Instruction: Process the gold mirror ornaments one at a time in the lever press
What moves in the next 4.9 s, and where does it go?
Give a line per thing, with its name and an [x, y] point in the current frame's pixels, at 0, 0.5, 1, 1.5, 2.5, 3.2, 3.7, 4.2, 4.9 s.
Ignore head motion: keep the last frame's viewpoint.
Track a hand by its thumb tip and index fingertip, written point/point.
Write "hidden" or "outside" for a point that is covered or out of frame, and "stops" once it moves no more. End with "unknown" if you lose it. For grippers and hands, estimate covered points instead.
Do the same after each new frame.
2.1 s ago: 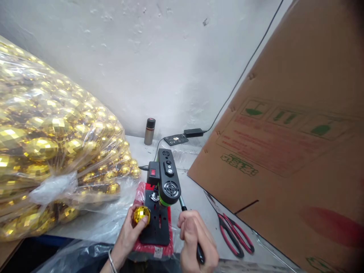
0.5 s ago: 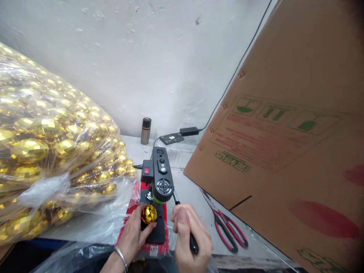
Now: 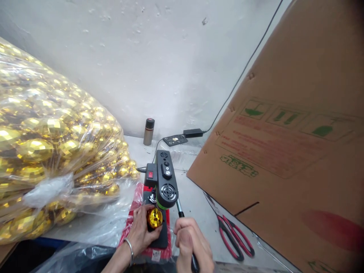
gold mirror ball ornament: [155, 218] [156, 219] [155, 219] [156, 218] [150, 238] hidden hidden hidden hidden
gold mirror ball ornament: hidden hidden hidden hidden hidden hidden [112, 199] [140, 216] [154, 216]
black-handled press lever: [187, 237] [182, 238] [181, 236] [181, 237] [190, 231] [185, 235] [186, 235] [191, 233] [191, 233]
left hand: [157, 226]/[153, 209] [157, 226]/[154, 210] [157, 226]/[154, 210] [157, 226]/[155, 210] [154, 248]/[150, 229] [117, 191]/[125, 182] [110, 193]/[114, 187] [145, 213]/[142, 210] [155, 223]/[153, 206]
right hand: [185, 228]/[176, 250] [185, 237]/[171, 255] [184, 239]/[168, 252] [184, 239]/[169, 251] [186, 219]/[178, 239] [183, 226]/[174, 248] [184, 225]/[175, 248] [185, 220]/[180, 242] [186, 223]/[178, 244]

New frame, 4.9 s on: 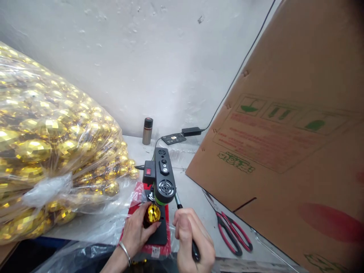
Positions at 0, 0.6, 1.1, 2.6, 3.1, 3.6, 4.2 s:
gold mirror ball ornament: hidden hidden hidden hidden hidden [111, 213] [142, 211]
black-handled press lever: [187, 227] [179, 230] hidden [181, 229] hidden hidden [185, 229]
right hand: [182, 217]/[174, 238] [179, 228]/[168, 245] unknown

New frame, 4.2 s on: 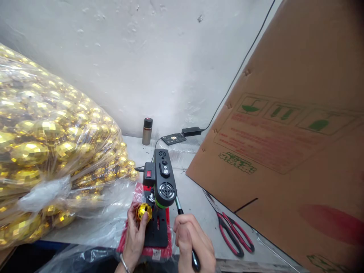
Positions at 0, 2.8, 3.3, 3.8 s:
gold mirror ball ornament: [143, 213] [155, 218] stops
black-handled press lever: [187, 233] hidden hidden [180, 232]
left hand: [145, 211]/[139, 204] [159, 225]/[155, 209] stops

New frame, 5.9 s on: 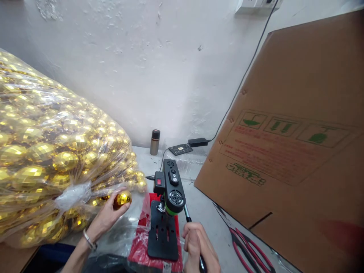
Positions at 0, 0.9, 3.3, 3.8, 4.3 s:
gold mirror ball ornament: [122, 200] [141, 229] hidden hidden hidden
black-handled press lever: [195, 239] [199, 235] [184, 227] stops
large clear bag of gold ornaments: [61, 152] [61, 152] outside [10, 143] [7, 145]
left hand: [128, 203]/[127, 192] [138, 223]/[148, 223] outside [18, 175]/outside [34, 180]/[1, 171]

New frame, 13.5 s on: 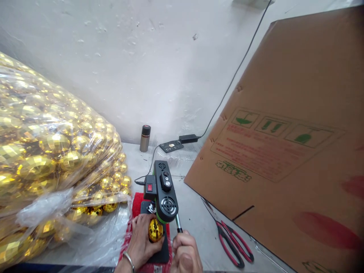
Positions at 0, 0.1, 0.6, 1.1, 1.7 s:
black-handled press lever: [182, 246] [182, 247] [184, 250] [190, 247] [190, 249]
left hand: [159, 237]/[156, 224] [158, 236]/[156, 223] [159, 233]/[156, 219] [126, 253]/[131, 234] [115, 209]/[112, 202]
right hand: [189, 252]/[171, 262] [188, 252]/[171, 263] [182, 245]/[171, 253] [187, 234]/[180, 255] [187, 234]/[179, 256]

